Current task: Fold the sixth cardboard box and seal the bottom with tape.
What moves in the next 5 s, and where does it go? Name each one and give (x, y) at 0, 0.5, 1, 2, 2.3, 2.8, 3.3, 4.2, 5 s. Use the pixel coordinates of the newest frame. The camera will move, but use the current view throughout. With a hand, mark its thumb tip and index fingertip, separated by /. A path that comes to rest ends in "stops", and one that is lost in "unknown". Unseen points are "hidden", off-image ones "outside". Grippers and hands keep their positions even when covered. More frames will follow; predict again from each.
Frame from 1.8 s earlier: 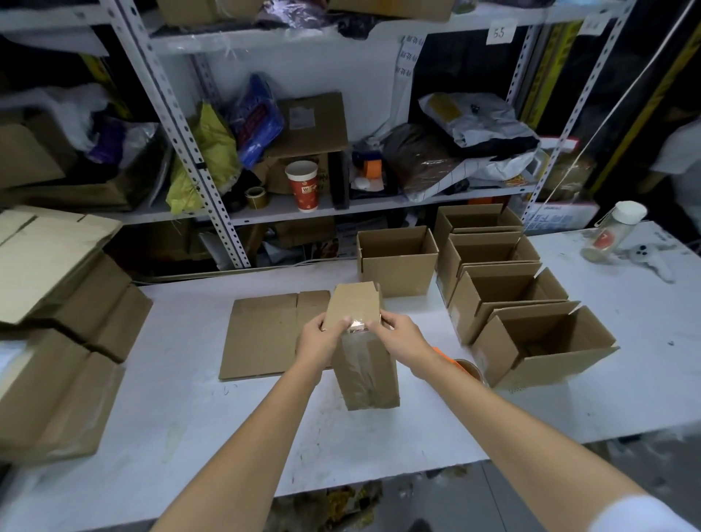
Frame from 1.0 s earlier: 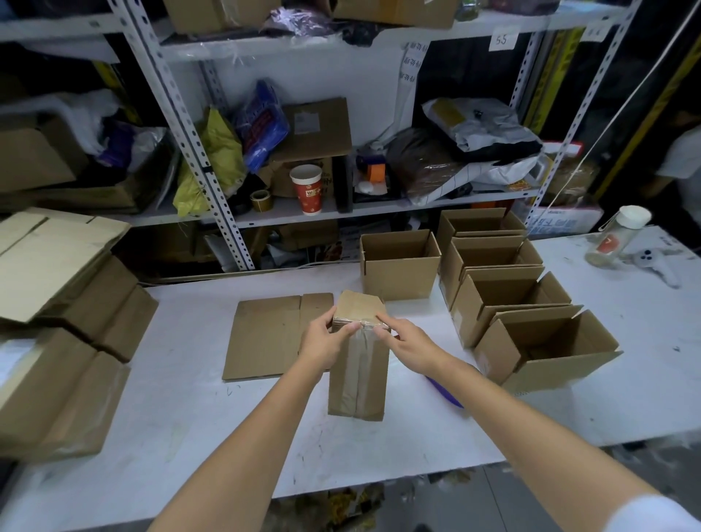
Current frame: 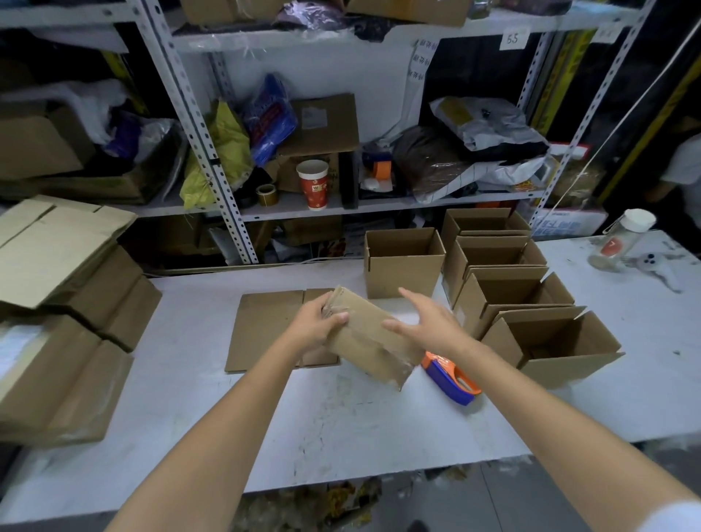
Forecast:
small brown cardboard box: (370, 337) (387, 332) (377, 371) (381, 366) stops
orange and blue tape dispenser: (451, 377) (451, 377) (451, 377) (429, 294) (422, 296) (413, 297) (455, 309) (408, 305) (399, 308)
left hand: (350, 311)/(350, 296) (376, 315)/(358, 296) (371, 354)/(367, 334) (397, 291)/(373, 267) (393, 283)/(390, 279) (368, 292)/(368, 293) (333, 305)/(336, 304) (311, 256)/(310, 253) (309, 280)/(305, 275)
right hand: (382, 322)/(399, 284) (385, 316)/(390, 306) (398, 341)/(393, 351) (427, 302)/(419, 270) (411, 309)/(405, 278) (399, 313)/(394, 283) (443, 322)/(442, 297) (393, 319)/(394, 292) (401, 336)/(406, 304)

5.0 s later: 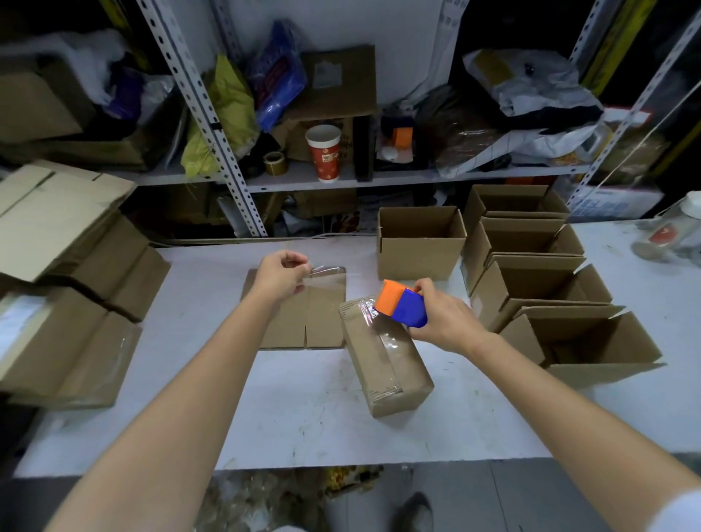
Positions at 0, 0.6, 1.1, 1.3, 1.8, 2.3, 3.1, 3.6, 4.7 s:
small brown cardboard box: (386, 358) (386, 358) (386, 358) (386, 358) (386, 358) (386, 358) (386, 358) (371, 360) (373, 365)
orange and blue tape dispenser: (405, 306) (399, 322) (445, 323) (459, 318) (444, 308) (447, 308) (438, 286) (444, 308) (445, 331)
left hand: (309, 264)/(306, 259) (322, 275)/(320, 271) (372, 255)/(373, 250) (378, 244)/(379, 240) (345, 249)/(346, 246) (321, 281)/(321, 277) (332, 314)/(331, 311) (358, 301)/(358, 314) (379, 325)/(371, 311)
right hand: (408, 330)/(415, 296) (385, 332)/(399, 302) (428, 319)/(444, 309) (440, 316)/(458, 298) (437, 340)/(440, 293) (433, 316)/(430, 288) (426, 295)/(424, 274) (427, 311)/(430, 289) (425, 335)/(433, 313)

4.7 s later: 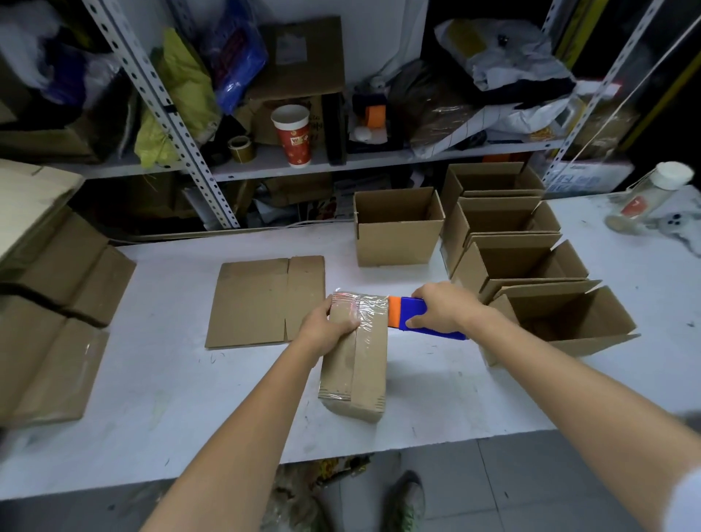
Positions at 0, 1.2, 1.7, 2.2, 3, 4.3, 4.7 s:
small brown cardboard box: (355, 356) (364, 344) (366, 336) (349, 317) (347, 318) (336, 335) (346, 310)
orange and blue tape dispenser: (426, 317) (430, 357) stops
left hand: (359, 316)/(350, 301) (359, 313)/(355, 295) (342, 283)/(341, 282) (340, 288)/(336, 277) (318, 275)/(323, 273) (327, 291)/(338, 280) (296, 302)/(286, 297)
right hand: (406, 322)/(413, 299) (374, 296)/(374, 289) (365, 299)/(380, 268) (364, 285)/(359, 269) (373, 275)/(363, 272) (356, 298)/(355, 279) (369, 292)/(373, 271)

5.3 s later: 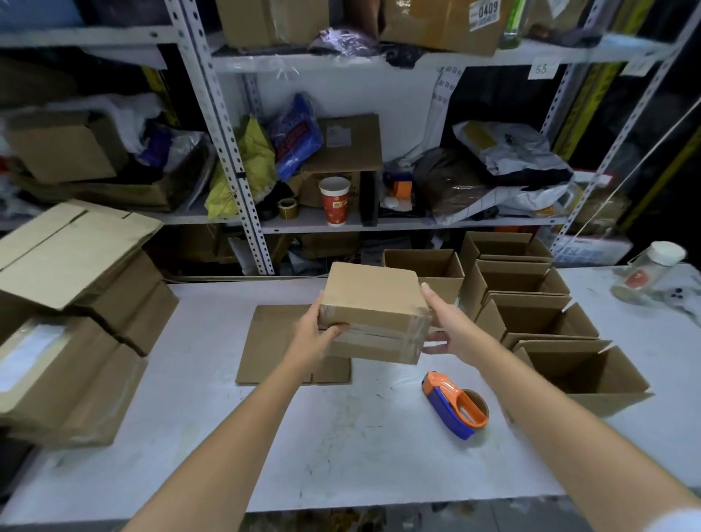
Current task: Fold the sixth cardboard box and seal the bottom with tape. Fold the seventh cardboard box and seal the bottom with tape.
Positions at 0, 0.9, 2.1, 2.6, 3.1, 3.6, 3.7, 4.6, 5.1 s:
small brown cardboard box: (375, 313) (381, 321) (423, 307) stops
small brown cardboard box: (291, 344) (291, 344) (291, 344) (291, 344) (291, 344) (299, 344) (302, 345) (299, 342) (344, 373)
left hand: (345, 328)/(331, 295) (358, 324)/(344, 304) (412, 297)/(396, 282) (409, 292)/(388, 280) (329, 343)/(326, 341) (249, 347)/(242, 338) (254, 345)/(238, 333) (265, 333)/(245, 304) (311, 371)/(299, 329)
right hand: (418, 289)/(416, 306) (410, 324)/(424, 307) (445, 298)/(466, 287) (457, 290)/(472, 286) (404, 349)/(410, 343) (331, 347)/(344, 340) (325, 342)/(341, 334) (306, 347)/(343, 307) (367, 390)/(381, 348)

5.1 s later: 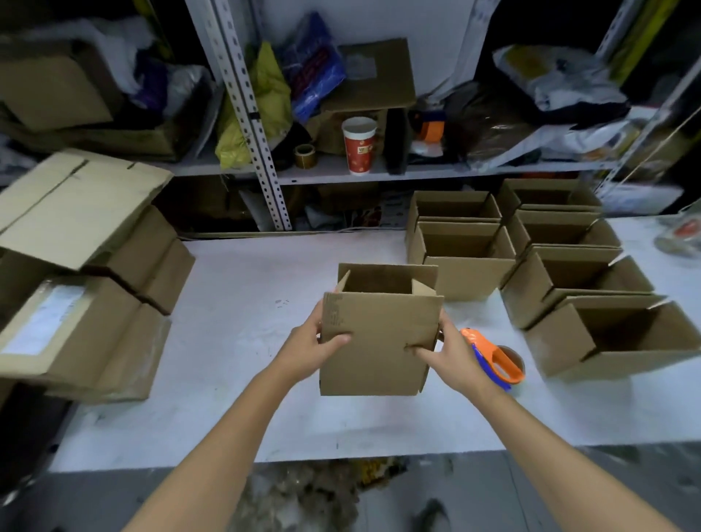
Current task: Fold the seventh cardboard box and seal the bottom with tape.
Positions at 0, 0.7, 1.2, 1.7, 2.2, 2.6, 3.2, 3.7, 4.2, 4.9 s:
small brown cardboard box: (380, 331) (412, 345) (409, 354) (412, 358) (413, 361) (418, 361) (416, 359) (435, 356) (440, 364) (440, 364)
orange and blue tape dispenser: (491, 359) (491, 359) (491, 359) (491, 359) (491, 359) (491, 359) (480, 342) (457, 302) (442, 325) (430, 333)
left hand: (352, 332)/(336, 287) (375, 333)/(348, 308) (380, 306)/(358, 301) (385, 335)/(347, 321) (376, 340)/(348, 327) (369, 351)/(356, 340) (366, 347)/(353, 335) (385, 337)/(373, 325) (379, 327)/(364, 317) (378, 321)/(381, 324)
right hand: (409, 349)/(422, 307) (434, 335)/(439, 321) (430, 351)/(442, 318) (449, 326)/(457, 309) (441, 341)/(444, 320) (449, 337)/(443, 326) (486, 348)/(490, 320) (455, 299)/(452, 279) (439, 329)/(424, 307) (423, 339)/(410, 315)

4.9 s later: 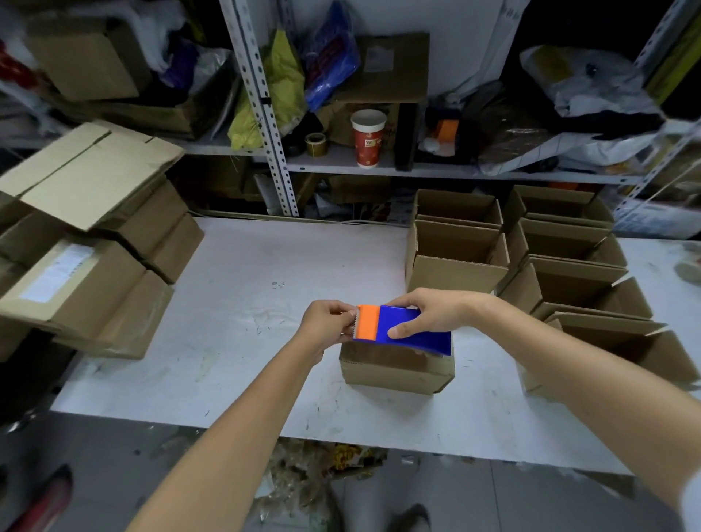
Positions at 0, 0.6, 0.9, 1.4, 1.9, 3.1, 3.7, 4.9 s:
small brown cardboard box: (396, 360) (396, 360) (396, 360) (404, 366) (415, 371) (421, 367) (399, 352) (371, 371)
orange and blue tape dispenser: (402, 329) (395, 331) (394, 332) (394, 331) (417, 339) (509, 399) (515, 398) (403, 317)
left hand: (352, 311)/(355, 314) (332, 330)/(336, 333) (352, 332)/(332, 323) (364, 348)/(364, 332) (368, 355)/(369, 342) (375, 330)/(376, 338) (404, 326)/(386, 311) (361, 303)/(363, 305)
right hand: (389, 333)/(385, 309) (377, 336)/(381, 313) (375, 337)/(381, 314) (373, 334)/(381, 312) (396, 339)/(409, 318) (483, 399)/(486, 373) (495, 392)/(503, 363) (393, 325)/(387, 291)

